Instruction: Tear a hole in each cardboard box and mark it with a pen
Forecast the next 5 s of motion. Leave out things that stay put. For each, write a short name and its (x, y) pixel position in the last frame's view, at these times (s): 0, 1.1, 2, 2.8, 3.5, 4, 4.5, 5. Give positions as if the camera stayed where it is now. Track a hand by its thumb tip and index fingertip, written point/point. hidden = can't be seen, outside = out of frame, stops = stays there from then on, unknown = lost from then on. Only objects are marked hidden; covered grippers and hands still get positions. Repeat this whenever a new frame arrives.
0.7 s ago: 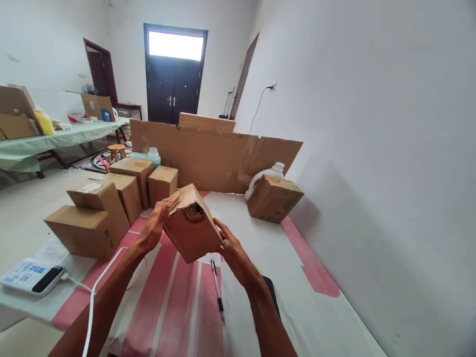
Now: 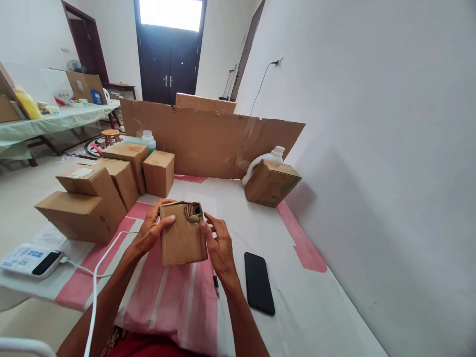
small plain cardboard box with a torn corner: (183, 234) (177, 265) (177, 266) (175, 269) (183, 269) (180, 271) (176, 274) (165, 280)
black and clear pen: (216, 282) hidden (246, 247) (227, 265) (220, 253) (220, 275) stops
black smartphone: (259, 283) (259, 283) (259, 283) (259, 283) (259, 283) (256, 277) (248, 284) (200, 311)
left hand: (174, 215)/(176, 206) (186, 230)/(188, 226) (171, 227)/(183, 226) (172, 231)/(183, 227) (173, 229)/(182, 224) (172, 230)/(181, 226) (171, 232)/(181, 229) (170, 235)/(181, 232)
right hand: (205, 222)/(200, 219) (199, 239)/(189, 234) (231, 249)/(230, 254) (199, 254)/(195, 255) (221, 272)/(221, 278) (247, 284)/(261, 284) (245, 279)/(246, 277) (230, 275)/(181, 283)

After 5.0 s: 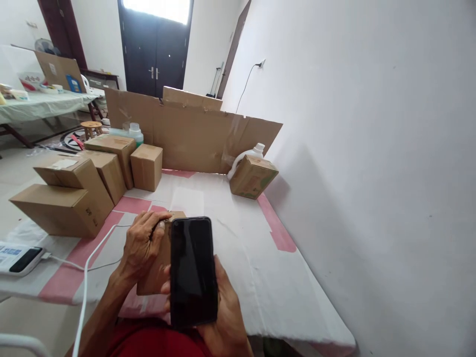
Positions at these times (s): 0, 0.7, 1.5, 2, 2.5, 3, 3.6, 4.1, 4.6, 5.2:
small plain cardboard box with a torn corner: (158, 260) (167, 250) (166, 231) (170, 221) (152, 208) (131, 187) (130, 182) stops
cardboard box with green print: (253, 178) (253, 178) (253, 178) (253, 178) (253, 178) (253, 178) (253, 178) (261, 173) (210, 184) (184, 213)
black smartphone: (193, 272) (234, 250) (235, 260) stops
left hand: (161, 221)/(171, 219) (162, 213)/(171, 210) (162, 199)/(167, 192) (143, 204)/(160, 204) (133, 214)/(137, 210) (120, 186)/(114, 185) (217, 196)/(199, 181) (257, 169)/(250, 166) (208, 208)/(197, 185) (182, 242)/(176, 196)
right hand: (216, 251)/(173, 261) (241, 245)/(237, 248) (240, 259)/(241, 263) (174, 251)/(177, 235) (167, 182)/(164, 193) unknown

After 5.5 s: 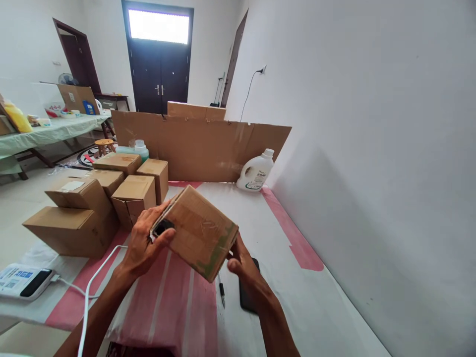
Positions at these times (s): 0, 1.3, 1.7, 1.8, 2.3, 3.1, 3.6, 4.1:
cardboard box with green print: (196, 232) (177, 290) (167, 296) (159, 288) (161, 294) (191, 303) (192, 306) (168, 299)
black and clear pen: (222, 289) (222, 289) (222, 289) (222, 289) (222, 289) (277, 312) (283, 297) (225, 252)
left hand: (172, 226)/(172, 202) (163, 270)/(166, 225) (165, 281)/(173, 245) unknown
right hand: (227, 257)/(219, 222) (225, 285)/(226, 254) (167, 261)/(184, 250) (150, 261)/(173, 245) (224, 253)/(225, 257) (217, 292)/(218, 283) (222, 276)/(218, 281) (226, 272)/(227, 271)

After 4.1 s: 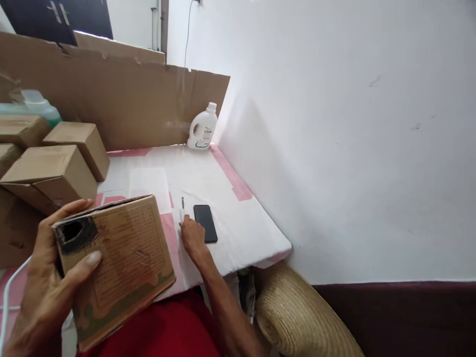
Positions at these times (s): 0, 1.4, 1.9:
cardboard box with green print: (119, 268) (123, 278) (141, 241)
black smartphone: (205, 223) (183, 242) (102, 302)
left hand: (105, 240)/(81, 202) (110, 262)/(95, 215) (91, 253)/(86, 215)
right hand: (184, 223)/(185, 222) (210, 217)/(156, 240) (128, 270)/(52, 336)

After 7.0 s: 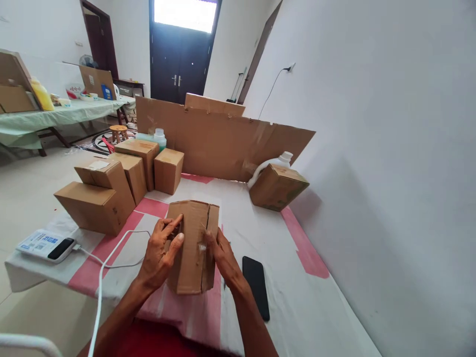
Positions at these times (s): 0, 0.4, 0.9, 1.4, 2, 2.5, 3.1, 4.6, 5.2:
small plain cardboard box with a torn corner: (192, 246) (196, 235) (195, 239) (200, 237) (193, 268) (191, 279) stops
black and clear pen: hidden (226, 275) (226, 275) (226, 275) (226, 275) (226, 275) hidden (269, 261) (226, 255)
left hand: (181, 232)/(182, 214) (193, 228)/(185, 204) (189, 215)/(186, 214) unknown
right hand: (208, 228)/(200, 224) (217, 222)/(204, 223) (224, 227)/(214, 222) (220, 229)/(216, 216) (209, 246)/(209, 230) (213, 249)/(206, 233) (228, 246)/(222, 238) (242, 256)/(239, 264) (229, 275)/(228, 268)

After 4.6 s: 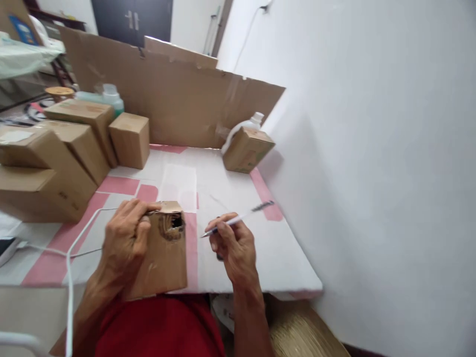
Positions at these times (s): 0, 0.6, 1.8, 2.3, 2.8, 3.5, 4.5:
small plain cardboard box with a torn corner: (160, 253) (160, 254) (159, 260) (133, 280) (156, 241) (154, 221) (167, 213)
black and clear pen: (238, 218) (204, 220) hidden (205, 231) stops
black smartphone: (229, 238) (229, 238) (229, 256) (171, 284) (230, 230) (224, 239) (225, 242)
left hand: (146, 217)/(161, 213) (147, 212)/(159, 210) (144, 219)/(160, 216) (146, 219)/(156, 228) (148, 199)/(159, 199) (152, 184)/(160, 178) unknown
right hand: (212, 220)/(211, 227) (206, 236)/(205, 230) (252, 250)/(201, 245) (200, 250)/(137, 286) (239, 223)/(225, 227) (232, 237)/(230, 244) (177, 235)/(181, 217)

